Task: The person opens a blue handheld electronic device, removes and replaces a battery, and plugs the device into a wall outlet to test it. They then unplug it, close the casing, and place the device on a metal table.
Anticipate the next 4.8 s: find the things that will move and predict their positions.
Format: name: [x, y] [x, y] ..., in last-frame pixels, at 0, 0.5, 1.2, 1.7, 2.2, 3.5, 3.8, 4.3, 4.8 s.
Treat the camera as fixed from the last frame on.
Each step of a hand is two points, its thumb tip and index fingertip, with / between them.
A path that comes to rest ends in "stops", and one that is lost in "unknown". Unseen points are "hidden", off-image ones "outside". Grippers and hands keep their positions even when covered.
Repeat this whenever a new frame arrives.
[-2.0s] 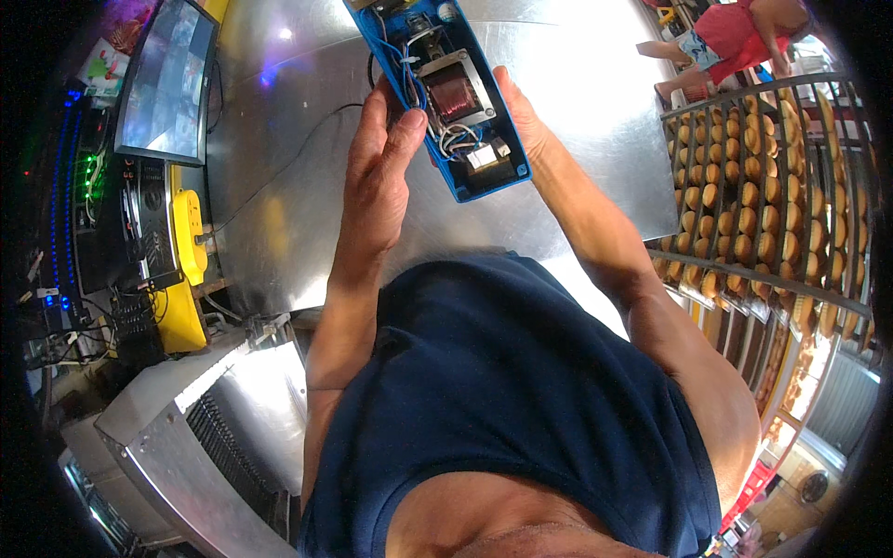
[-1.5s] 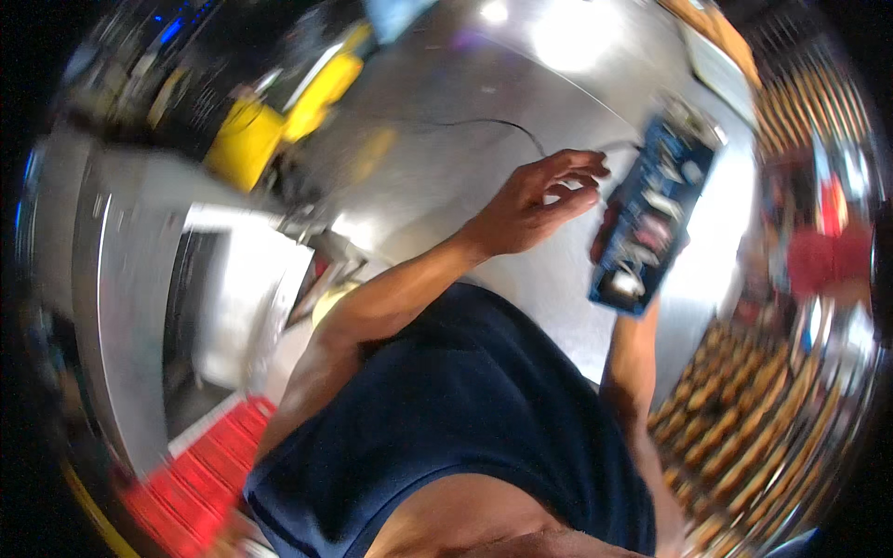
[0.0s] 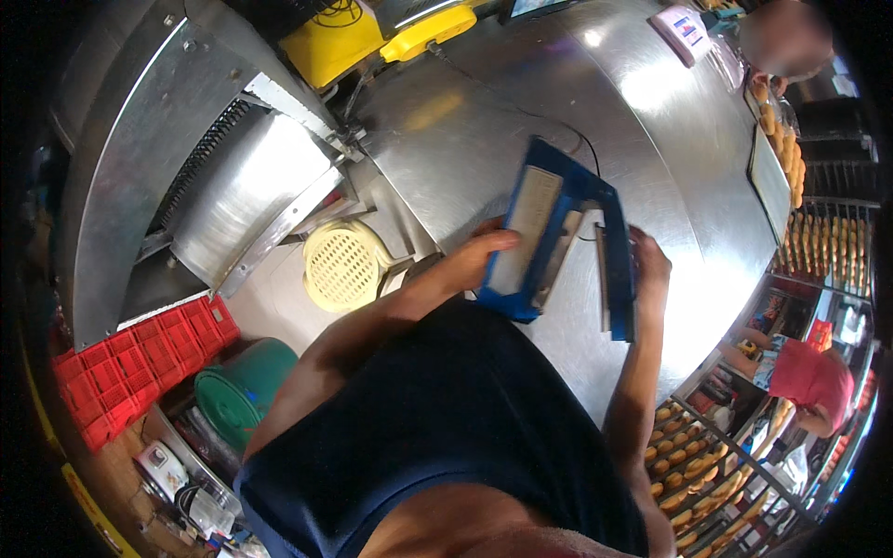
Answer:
blue impulse heat sealer: [547, 234] [350, 300] [384, 404] [246, 441] [154, 384] [100, 160] [105, 116] [111, 76] [124, 43]
black power cord with plug: [523, 112] [523, 195] [502, 378] [369, 395] [187, 360] [124, 149] [146, 108] [156, 65] [141, 16]
left hand: [513, 237]/[531, 224] [328, 328]/[353, 281] [359, 426]/[389, 395] [239, 460]/[249, 431] [151, 404]/[155, 377] [94, 168]/[104, 154] [98, 123]/[109, 111] [104, 83]/[115, 73] [116, 50]/[125, 41]
right hand: [647, 239]/[623, 228] [467, 89]/[485, 90] [509, 375]/[513, 368] [356, 353]/[364, 345] [204, 354]/[205, 344] [131, 113]/[136, 111] [154, 96]/[160, 93] [166, 55]/[171, 57] [141, 17]/[143, 18]

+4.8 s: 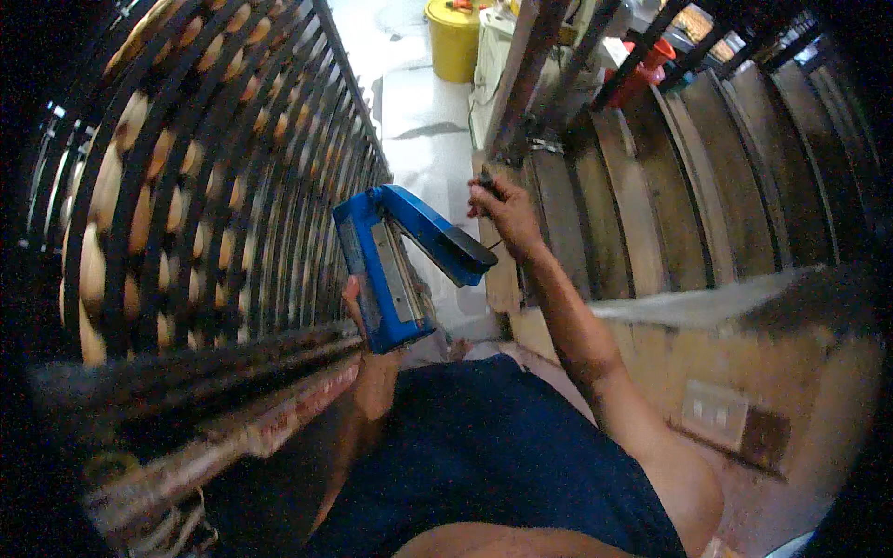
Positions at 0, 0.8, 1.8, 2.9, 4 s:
blue impulse heat sealer: [386, 268] [395, 34] outside outside outside
black power cord with plug: [491, 209] [452, 41] outside outside outside
left hand: [345, 276]/[389, 253] [375, 35]/[392, 39] outside outside outside
right hand: [476, 188]/[471, 187] [435, 22]/[436, 26] outside outside outside

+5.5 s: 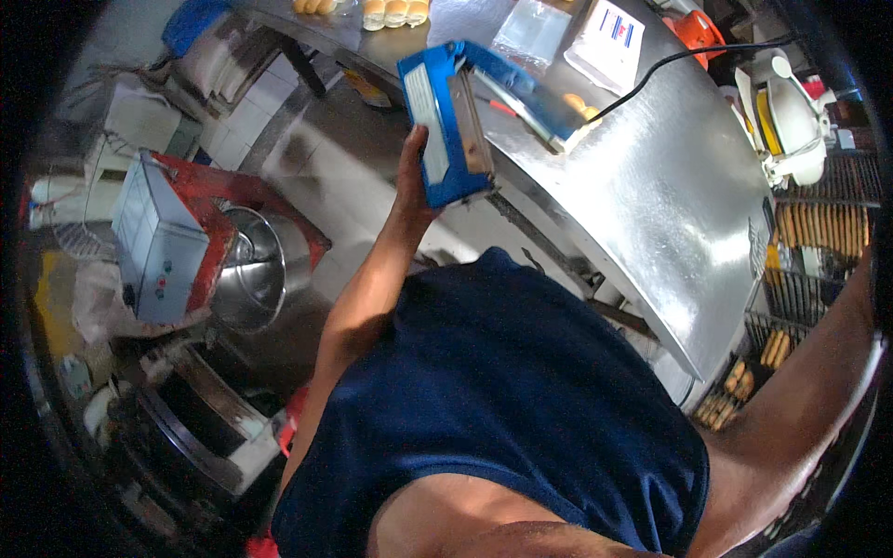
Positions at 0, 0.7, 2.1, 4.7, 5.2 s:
blue impulse heat sealer: [449, 126] [475, 13] outside outside outside
black power cord with plug: [677, 59] [640, 17] outside hidden outside
left hand: [418, 128]/[460, 121] [449, 18]/[481, 24] outside outside outside
right hand: [840, 115]/[827, 107] [780, 17]/[775, 20] unknown

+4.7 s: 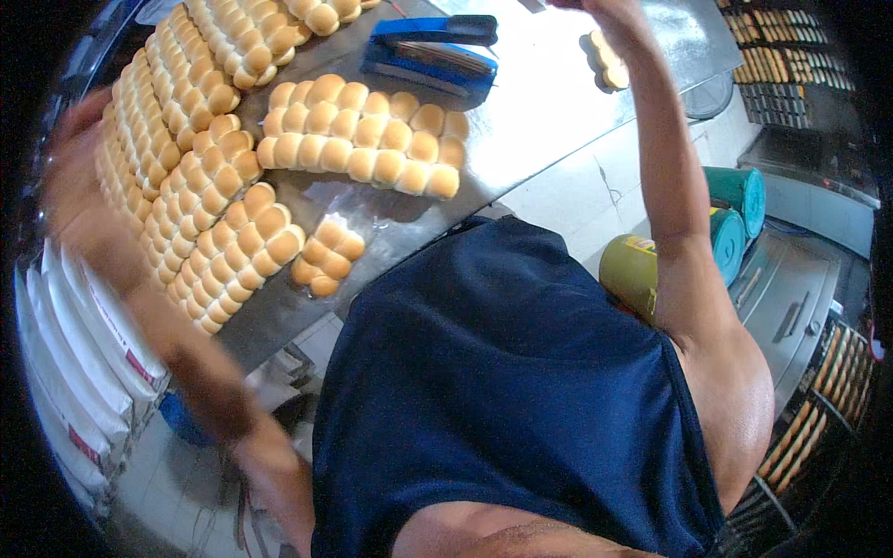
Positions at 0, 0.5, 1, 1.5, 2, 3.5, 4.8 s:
blue impulse heat sealer: [430, 63] [442, 61] [438, 66] [427, 67] [421, 68] [416, 72] [412, 73]
left hand: [108, 132]/[86, 104] [437, 88]/[447, 39] [438, 97]/[447, 45] [421, 71]/[415, 17] [420, 78]/[418, 23] [426, 78]/[429, 22] [423, 86]/[433, 41]
right hand: outside [580, 103]/[571, 97] [574, 102]/[566, 100] [478, 91]/[473, 103] [478, 93]/[478, 99] [478, 91]/[472, 97] [488, 96]/[484, 96]

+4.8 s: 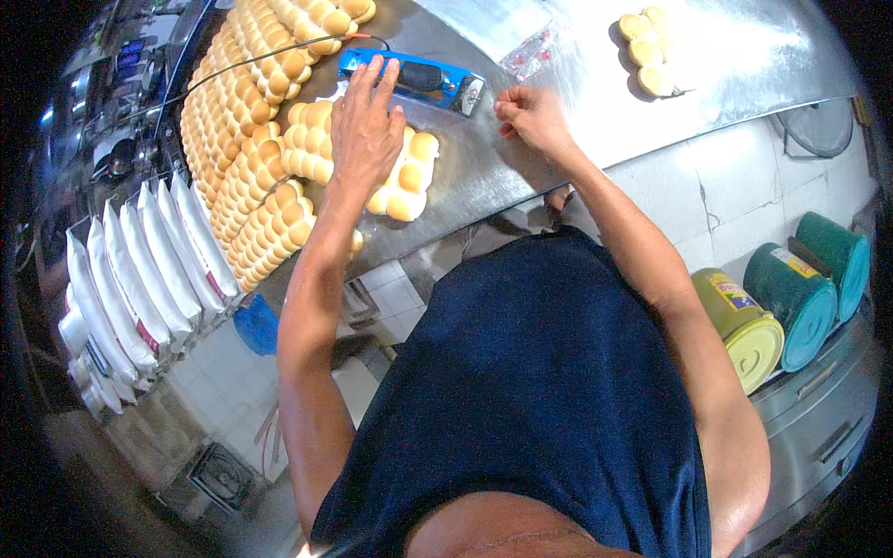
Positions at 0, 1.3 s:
blue impulse heat sealer: [413, 82] [379, 75]
left hand: [393, 109]/[392, 64] [360, 532]/[387, 557]
right hand: [495, 105]/[499, 102] [528, 96]/[535, 58]

